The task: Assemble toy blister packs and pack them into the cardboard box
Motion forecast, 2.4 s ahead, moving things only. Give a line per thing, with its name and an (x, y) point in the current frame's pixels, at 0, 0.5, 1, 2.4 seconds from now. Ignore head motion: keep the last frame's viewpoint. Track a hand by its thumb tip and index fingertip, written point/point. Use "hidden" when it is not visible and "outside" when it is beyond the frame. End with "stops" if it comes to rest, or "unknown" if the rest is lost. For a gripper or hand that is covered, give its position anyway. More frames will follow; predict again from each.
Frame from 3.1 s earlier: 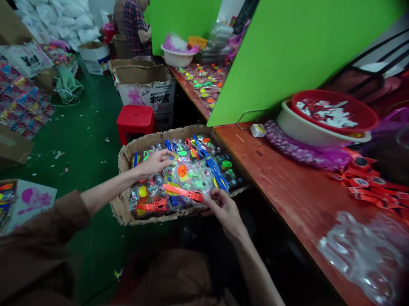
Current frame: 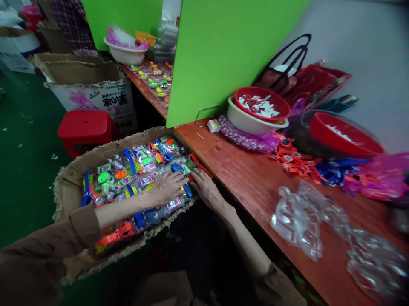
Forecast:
left hand: (184, 192)/(188, 181) (189, 185)/(193, 177) stops
right hand: (192, 183)/(188, 172) (200, 183)/(194, 174) (206, 191)/(202, 179) (199, 197)/(202, 182)

